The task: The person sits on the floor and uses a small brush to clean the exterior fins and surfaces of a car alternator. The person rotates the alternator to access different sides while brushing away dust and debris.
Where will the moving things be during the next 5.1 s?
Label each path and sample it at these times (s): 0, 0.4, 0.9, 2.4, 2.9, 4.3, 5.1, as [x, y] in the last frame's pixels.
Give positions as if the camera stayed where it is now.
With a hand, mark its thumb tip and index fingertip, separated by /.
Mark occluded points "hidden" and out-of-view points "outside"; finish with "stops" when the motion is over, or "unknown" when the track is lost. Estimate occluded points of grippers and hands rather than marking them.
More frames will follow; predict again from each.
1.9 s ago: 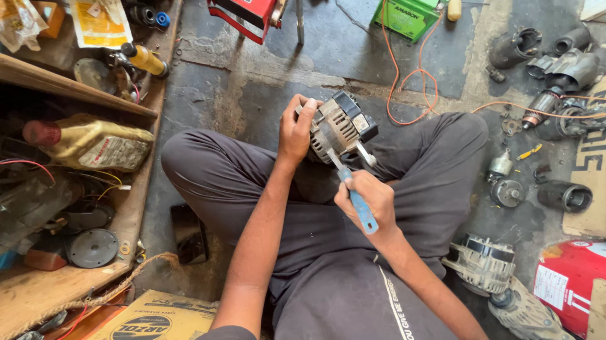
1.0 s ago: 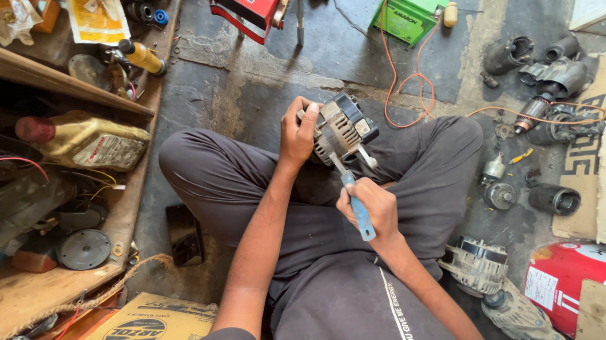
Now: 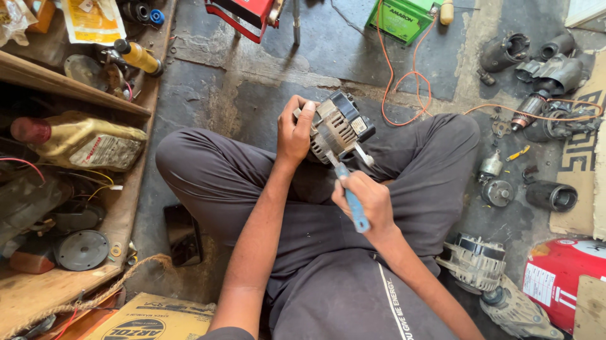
flat blue-handled cleaning tool: [352, 197] [360, 194] [357, 193] [356, 186] [356, 181] [352, 181] [378, 182]
right hand: [338, 181]/[346, 186] [341, 178]/[345, 176] [338, 173]/[342, 173] [338, 172]/[339, 168] [337, 171]/[337, 167] [335, 170]/[336, 167] [358, 161]/[368, 155]

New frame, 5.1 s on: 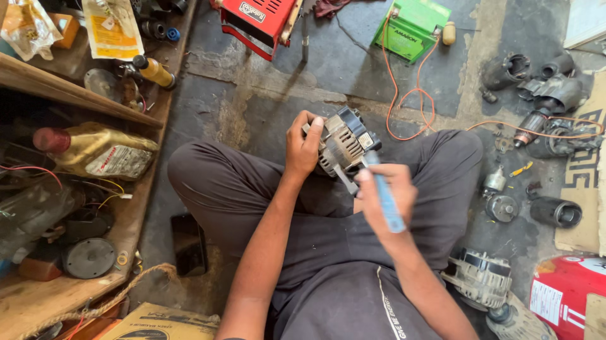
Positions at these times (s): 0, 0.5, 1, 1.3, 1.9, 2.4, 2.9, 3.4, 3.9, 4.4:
flat blue-handled cleaning tool: [383, 192] [357, 200] [361, 211] [357, 210] [359, 213] [357, 208] [363, 213] [371, 211] [396, 210] [394, 180]
right hand: [364, 171]/[373, 166] [340, 193]/[348, 181] [348, 199]/[353, 192] [345, 199]/[349, 192] [346, 197]/[350, 193] [345, 198]/[349, 191] [350, 202]/[355, 196] [356, 199]/[361, 195] [375, 198]/[382, 187] [382, 175]/[383, 160]

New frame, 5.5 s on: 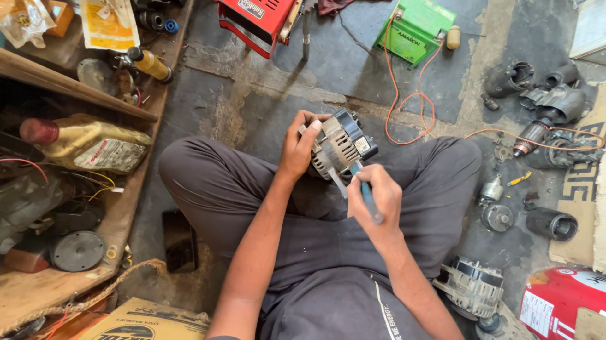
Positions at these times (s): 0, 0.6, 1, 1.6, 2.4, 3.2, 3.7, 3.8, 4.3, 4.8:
flat blue-handled cleaning tool: [366, 192] [375, 186] [368, 190] [383, 183] [357, 174] [357, 185] [354, 184] [349, 186] [359, 183] [353, 175]
right hand: [357, 176]/[362, 174] [361, 171]/[369, 173] [351, 180]/[363, 179] [360, 175]/[367, 170] [343, 159]/[351, 161] [340, 175]/[351, 173] [337, 169]/[347, 172] [337, 170]/[345, 171] [339, 166]/[347, 169] [337, 163]/[344, 166]

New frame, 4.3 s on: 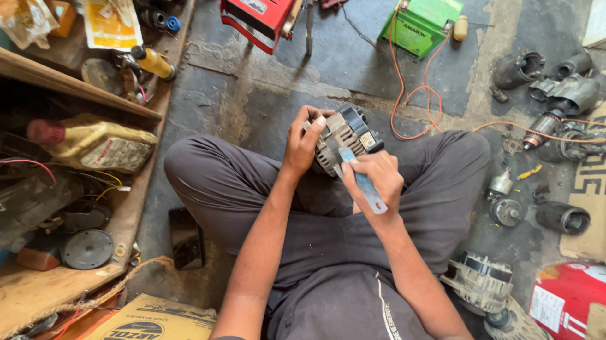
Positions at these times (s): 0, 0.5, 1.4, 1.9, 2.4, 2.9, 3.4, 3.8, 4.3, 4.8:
silver alternator with black cap and white label: [344, 140] [342, 141] [339, 141] [342, 142] [342, 143] [336, 139] [335, 141] [336, 146] [337, 149] [331, 148]
flat blue-handled cleaning tool: [362, 179] [356, 171] [356, 168] [358, 177] [358, 183] [357, 187] [352, 182] [360, 187] [394, 183] [368, 179]
left hand: [320, 118]/[322, 120] [320, 121]/[322, 122] [319, 119]/[322, 120] [321, 122]/[323, 122] [320, 124]/[325, 123] [313, 148]/[308, 155] [310, 151]/[307, 158] [270, 124]/[284, 118] [337, 126]/[328, 121] [329, 126]/[320, 124]
right hand: [342, 162]/[350, 165] [340, 159]/[347, 162] [335, 159]/[344, 160] [343, 165]/[349, 167] [339, 168]/[350, 169] [341, 168]/[350, 170] [339, 165]/[347, 169] [354, 198]/[355, 168] [387, 230]/[399, 155] [359, 183]/[362, 161]

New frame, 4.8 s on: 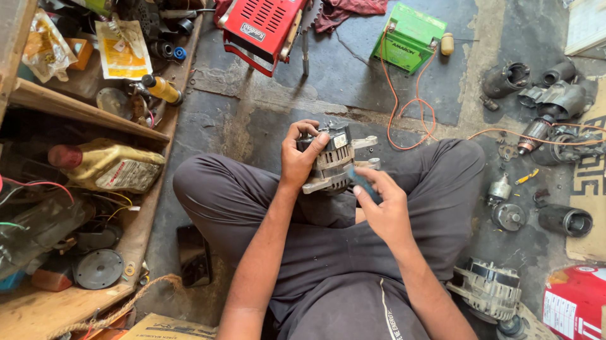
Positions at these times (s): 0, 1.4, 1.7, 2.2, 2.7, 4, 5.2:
flat blue-handled cleaning tool: [364, 185] [340, 168] stops
left hand: [325, 137]/[317, 136] [312, 127]/[315, 126] stops
right hand: [356, 189]/[357, 168] [340, 176]/[336, 161] stops

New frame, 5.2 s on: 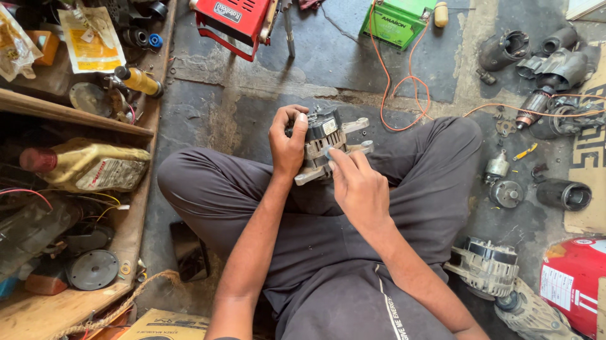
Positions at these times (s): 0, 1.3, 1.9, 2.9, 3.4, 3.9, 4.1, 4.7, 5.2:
right hand: [330, 162]/[329, 147] [328, 167]/[326, 151] [340, 164]/[338, 151] [336, 156]/[333, 141] [337, 161]/[335, 148] [338, 161]/[336, 148] [337, 159]/[335, 147] [338, 158]/[336, 146] [342, 156]/[339, 145]

